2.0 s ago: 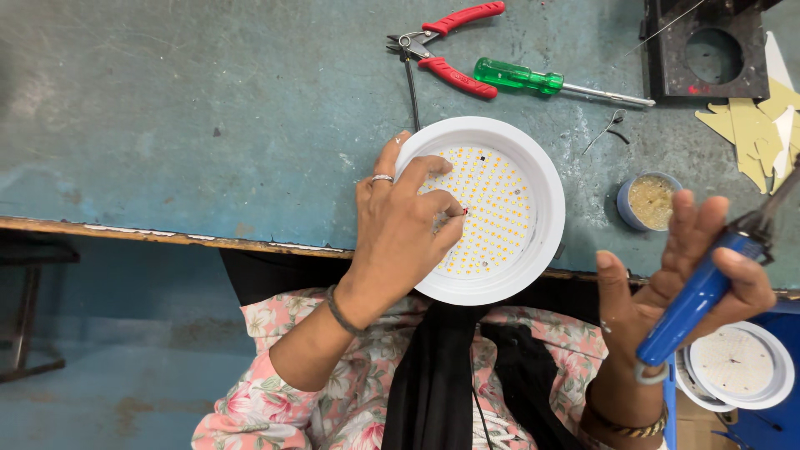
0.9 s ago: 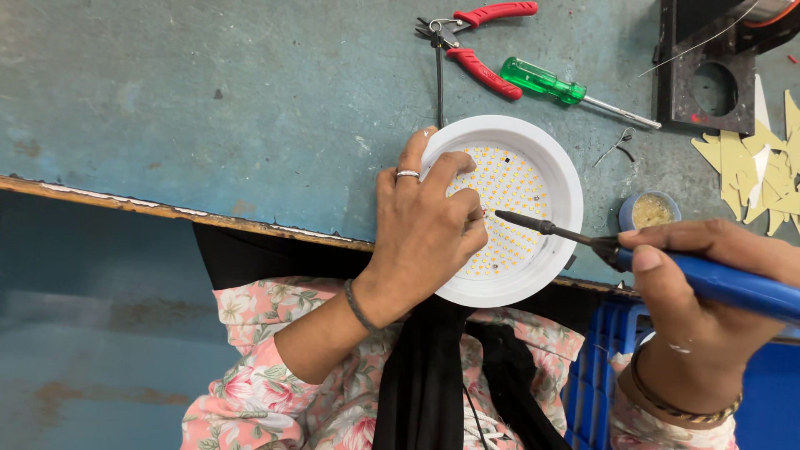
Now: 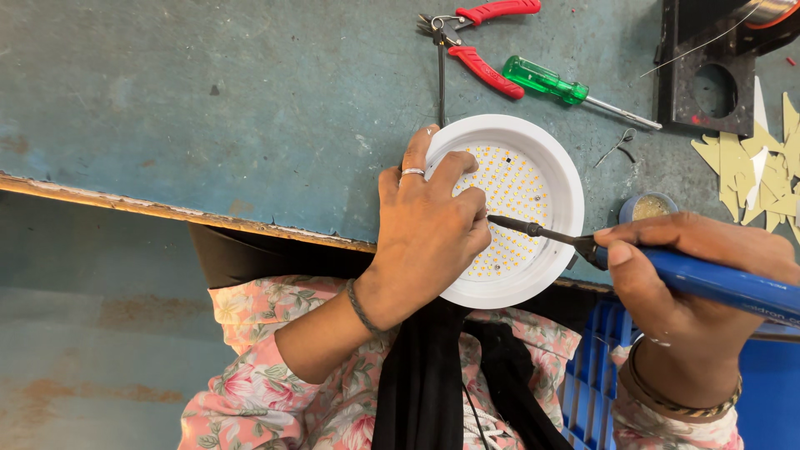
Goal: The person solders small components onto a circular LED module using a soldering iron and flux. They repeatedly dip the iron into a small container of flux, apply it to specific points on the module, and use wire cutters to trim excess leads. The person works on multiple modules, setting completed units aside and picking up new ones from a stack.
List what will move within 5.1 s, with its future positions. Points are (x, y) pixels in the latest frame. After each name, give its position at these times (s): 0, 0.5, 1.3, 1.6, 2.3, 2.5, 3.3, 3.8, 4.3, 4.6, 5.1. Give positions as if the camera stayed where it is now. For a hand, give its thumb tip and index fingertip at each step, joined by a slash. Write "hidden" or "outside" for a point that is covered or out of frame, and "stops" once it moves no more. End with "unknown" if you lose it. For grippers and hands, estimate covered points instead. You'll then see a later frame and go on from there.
blue-handled soldering iron: (656, 265) (676, 263) (651, 274) (645, 275) (582, 277) (595, 268) (596, 250) (579, 192) stops
round white LED module: (494, 211) (494, 211) (488, 218) (484, 219) (487, 222) (489, 240) (477, 224) (476, 212) stops
left hand: (476, 218)/(471, 214) (477, 218)/(473, 212) (473, 222)/(466, 217) (470, 223)/(461, 218) (470, 228)/(464, 220) (464, 268)/(465, 236) (467, 224)/(477, 202) (449, 217)/(463, 212) (455, 222)/(458, 216) (457, 218)/(461, 212) (455, 214)/(453, 209)
right hand: (614, 236)/(620, 225) (650, 237)/(656, 239) (599, 243)/(603, 237) (592, 246)/(596, 243) (531, 302)/(575, 274) (523, 281)/(587, 265) (508, 269)/(586, 250) (524, 241)/(572, 195) stops

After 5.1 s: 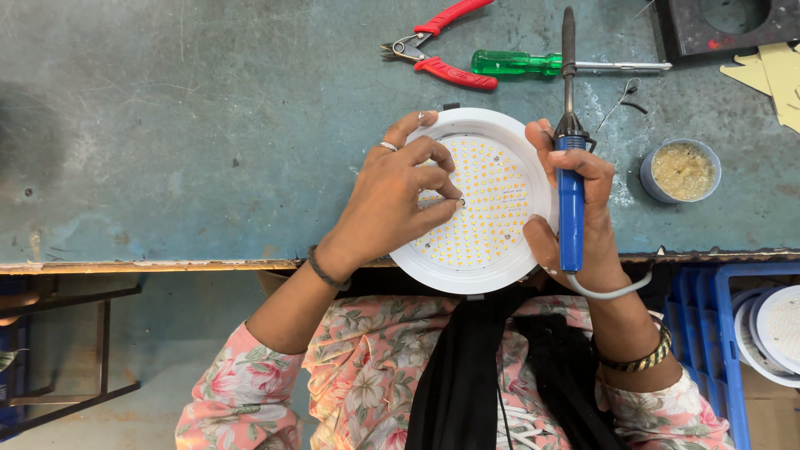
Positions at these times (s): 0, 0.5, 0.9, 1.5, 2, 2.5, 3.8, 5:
blue-handled soldering iron: (570, 154) (710, 206) (785, 194) outside (654, 180) (627, 180) (617, 181) outside
round white LED module: (468, 201) (473, 198) (514, 192) (529, 201) (522, 199) (521, 196) (516, 197) (531, 202)
small blue flux cup: (680, 171) (680, 171) (680, 171) (702, 211) (562, 205) (540, 199) (529, 198) (766, 193)
left hand: (452, 206)/(448, 202) (452, 203)/(448, 199) (495, 194)/(490, 192) (519, 206)/(511, 205) (513, 199)/(505, 194) (512, 201)/(503, 191) (511, 200)/(501, 191) (510, 207)/(506, 206)
right hand: (535, 218)/(556, 162) (587, 223)/(685, 187) (667, 210)/(787, 165) (656, 235)/outside (558, 238)/(625, 190) (543, 232)/(594, 194) (539, 232)/(584, 196) (719, 214)/outside

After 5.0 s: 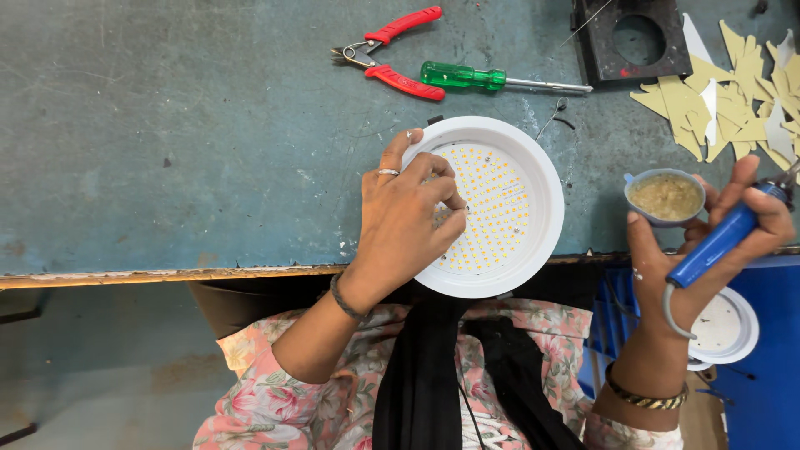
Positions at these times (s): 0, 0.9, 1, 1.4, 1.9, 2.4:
blue-handled soldering iron: (748, 216) (727, 264) (701, 270) (638, 236) (617, 228) (655, 229)
small blue flux cup: (664, 198) (624, 184) stops
right hand: (629, 218)/(729, 207) (721, 262)/(791, 248) (723, 262)/(744, 250) (602, 216)/(602, 210) (580, 211)/(582, 202) (622, 208)/(622, 206)

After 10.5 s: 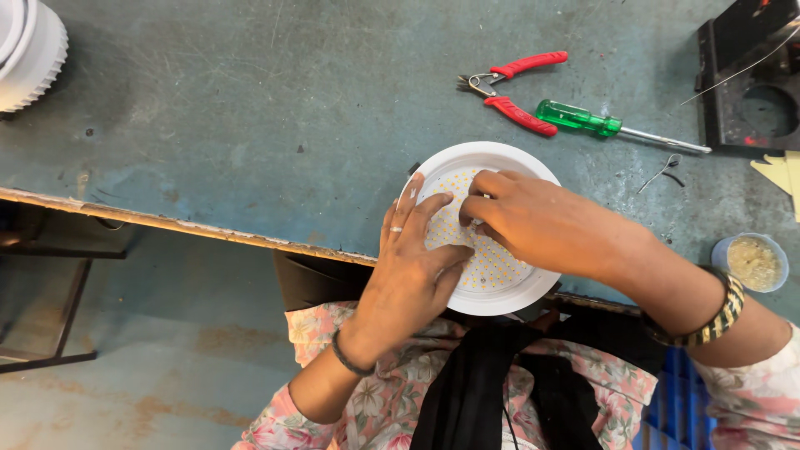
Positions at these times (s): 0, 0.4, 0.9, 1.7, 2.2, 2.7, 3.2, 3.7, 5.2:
round white LED module: (484, 229) (506, 224) (510, 211) (492, 198) (494, 200) (496, 204) (492, 204) (489, 204) (483, 201)
red-handled wire cutters: (509, 89) (509, 89) (509, 89) (509, 89) (563, 29) (603, 214) (590, 207) (590, 217) (583, 225)
left hand: (461, 263)/(467, 252) (467, 248)/(476, 241) (506, 242)/(500, 210) (478, 249)/(485, 206) (494, 220)/(496, 205) (494, 199)/(495, 200) (489, 192)/(488, 184) (497, 206)/(493, 193) (488, 199)/(490, 198)
right hand: (480, 237)/(470, 226) (514, 228)/(503, 217) (522, 206)/(521, 196) (506, 129)/(502, 52) (560, 67)/(556, 10) (627, 243)/(570, 196) (606, 230)/(557, 195) (611, 241)/(566, 217) (599, 234)/(567, 208)

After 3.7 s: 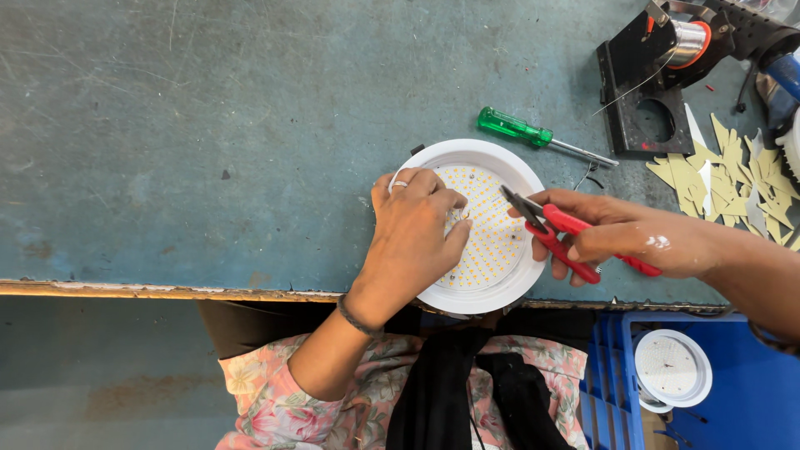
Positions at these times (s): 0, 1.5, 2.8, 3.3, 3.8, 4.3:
red-handled wire cutters: (559, 230) (548, 235) (549, 232) (549, 237) stops
right hand: (577, 251)/(529, 228) (562, 243)/(522, 216) (561, 240)/(525, 224) (559, 249)/(521, 233) (557, 254)/(516, 235) (553, 254)/(514, 238)

